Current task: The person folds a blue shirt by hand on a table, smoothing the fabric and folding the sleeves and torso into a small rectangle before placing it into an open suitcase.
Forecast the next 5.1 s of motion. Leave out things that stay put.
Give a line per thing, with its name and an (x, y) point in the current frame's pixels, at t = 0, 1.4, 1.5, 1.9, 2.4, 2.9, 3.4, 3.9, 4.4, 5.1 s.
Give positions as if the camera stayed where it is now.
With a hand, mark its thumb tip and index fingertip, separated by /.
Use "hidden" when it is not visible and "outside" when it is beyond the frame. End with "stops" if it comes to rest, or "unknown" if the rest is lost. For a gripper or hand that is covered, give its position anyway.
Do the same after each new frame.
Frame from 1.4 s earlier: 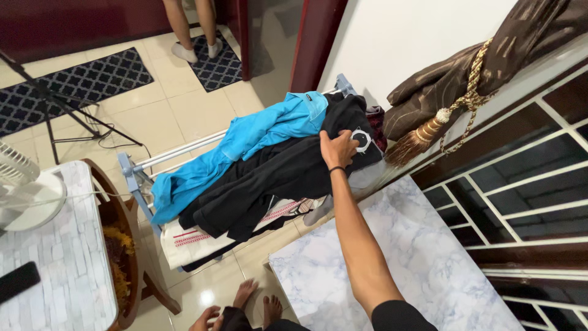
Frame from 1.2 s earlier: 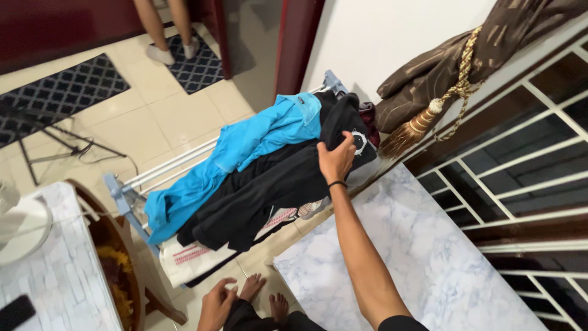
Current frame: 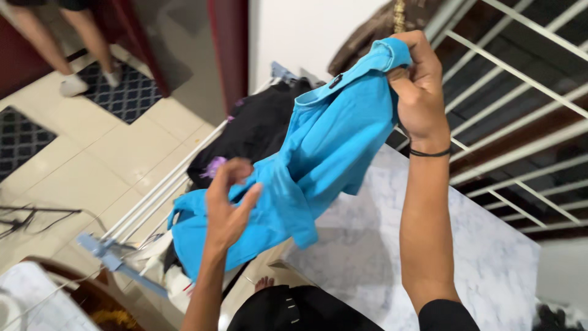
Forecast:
blue T-shirt: (299, 170) (450, 288) (452, 291) (443, 273) (434, 231) (413, 229) (415, 228) (420, 244) (411, 247) (408, 251)
left hand: (261, 189)/(247, 171) (442, 232)/(450, 230) (442, 230)/(456, 224) (433, 208)/(439, 196) (435, 183)/(443, 167) (374, 256)/(367, 243) (378, 249)/(371, 249) (366, 229)/(361, 222) (352, 274)/(347, 270) (380, 277)/(383, 260)
right hand: (383, 61)/(385, 54) (560, 320)/(532, 313) (566, 312)/(543, 305) (545, 284)/(539, 284) (524, 247)/(537, 240) (458, 312)/(464, 310) (456, 305)/(450, 304) (517, 328)/(500, 319) outside outside/(465, 323)

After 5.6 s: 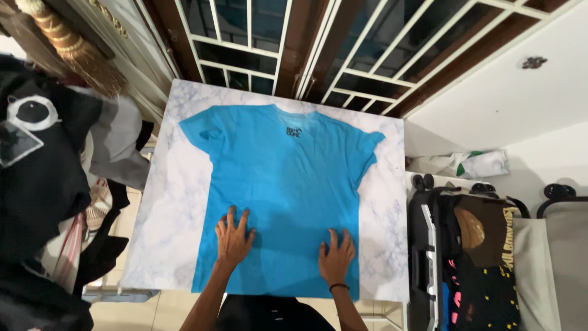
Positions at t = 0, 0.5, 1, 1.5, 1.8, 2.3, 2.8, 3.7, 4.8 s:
blue T-shirt: (283, 198) (283, 198) (283, 198) (287, 191) (287, 192) (286, 188) (286, 192) (288, 185) (309, 190)
left hand: (253, 231)/(247, 211) (256, 181)/(251, 161) (257, 173)/(252, 154) (207, 144)/(201, 144) (205, 135)/(193, 135) (192, 138)/(187, 132) (199, 138)/(187, 129) (245, 124)/(234, 87) (274, 113)/(266, 106)
right hand: (323, 242)/(331, 228) (316, 191)/(325, 175) (316, 183)/(325, 167) (360, 163)/(373, 158) (362, 155)/(374, 156) (376, 150)/(387, 147) (380, 167)/(389, 164) (319, 182)/(321, 172) (330, 155)/(328, 166)

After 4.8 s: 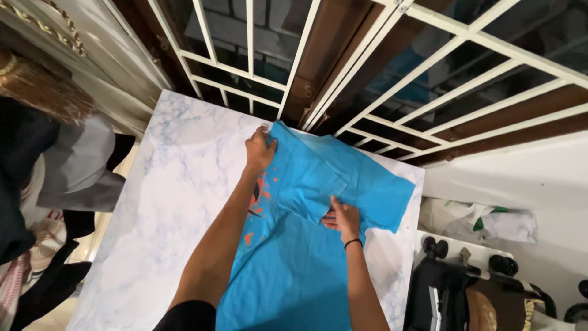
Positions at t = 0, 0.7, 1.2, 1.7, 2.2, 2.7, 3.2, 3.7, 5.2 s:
blue T-shirt: (303, 230) (311, 227) (309, 229) (297, 233) (294, 240) (299, 249) (301, 249) (305, 243) (304, 241)
left hand: (276, 139)/(268, 129) (272, 124)/(273, 125) (273, 124)/(272, 123) (241, 216)/(232, 206) (208, 324)/(198, 307) outside/(210, 330) outside outside outside
right hand: (333, 198)/(329, 208) (336, 196)/(345, 192) (343, 188)/(349, 180) (327, 188)/(338, 181) (330, 184)/(339, 178) (319, 192)/(328, 175) (323, 178)/(332, 148) (326, 181)/(334, 150) outside

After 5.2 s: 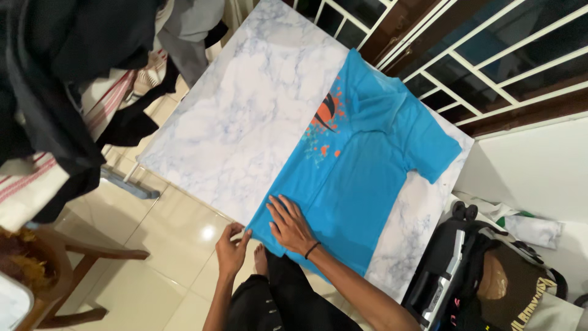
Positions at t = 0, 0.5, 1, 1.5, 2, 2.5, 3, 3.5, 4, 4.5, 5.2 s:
blue T-shirt: (349, 165) (353, 170) (347, 171) (356, 168) (342, 175) (344, 176) (344, 176) (340, 173) (337, 174) (337, 173) (339, 165)
left hand: (249, 231)/(242, 228) (247, 234)/(244, 235) (245, 237)/(242, 239) (248, 233)/(245, 233) (245, 246)/(246, 234) (240, 228)/(241, 220) (303, 168)/(309, 160) (319, 134)/(324, 118) (325, 101)/(328, 88) (332, 81)/(327, 75) (335, 70)/(332, 67)
right hand: (272, 222)/(269, 204) (309, 144)/(313, 122) (328, 97)/(336, 80) (278, 187)/(286, 167) (271, 219)/(273, 202) (339, 204)/(348, 190) (375, 168)/(379, 164) (362, 156)/(364, 164) (360, 149)/(362, 160) (364, 163)/(364, 171) (393, 122)/(396, 123)

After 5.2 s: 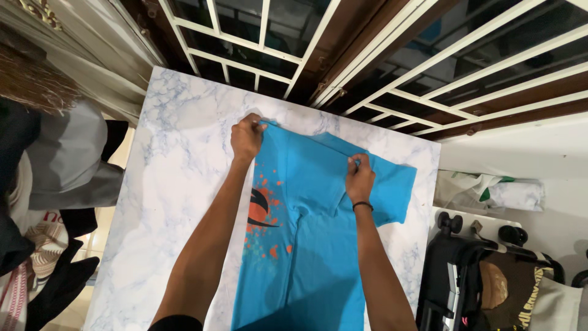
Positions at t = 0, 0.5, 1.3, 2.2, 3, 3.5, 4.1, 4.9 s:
left hand: (264, 125)/(260, 122) (268, 120)/(262, 109) (300, 236)/(296, 210) (263, 256)/(258, 236) (309, 176)/(305, 150) (310, 167)/(308, 141) (304, 201)/(301, 176) (254, 319)/(250, 299)
right hand: (349, 160)/(353, 160) (348, 159)/(359, 154) (337, 180)/(344, 188) (262, 192)/(263, 178) (295, 253)/(299, 239) (298, 262)/(304, 244) (297, 257)/(303, 240) (300, 299)/(310, 284)

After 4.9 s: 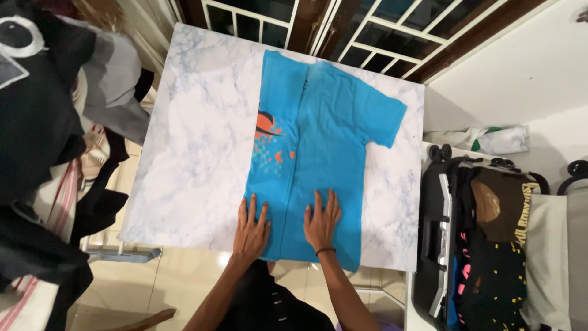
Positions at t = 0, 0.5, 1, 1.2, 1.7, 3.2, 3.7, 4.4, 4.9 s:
blue T-shirt: (312, 158) (312, 158) (312, 158) (312, 158) (310, 162) (302, 161) (298, 166) (285, 165) (285, 162)
left hand: (269, 222)/(265, 201) (270, 246)/(260, 226) (279, 189)/(273, 169) (288, 140)/(283, 120) (296, 105)/(292, 86) (316, 114)/(304, 97) (321, 100)/(322, 90) (299, 86)/(299, 74) (289, 84)/(279, 62)
right hand: (309, 206)/(316, 191) (316, 238)/(322, 224) (347, 209)/(353, 199) (357, 185)/(364, 177) (381, 143)/(401, 138) (340, 166)/(355, 152) (345, 221)/(352, 220) (300, 268)/(305, 262) (272, 268)/(280, 264)

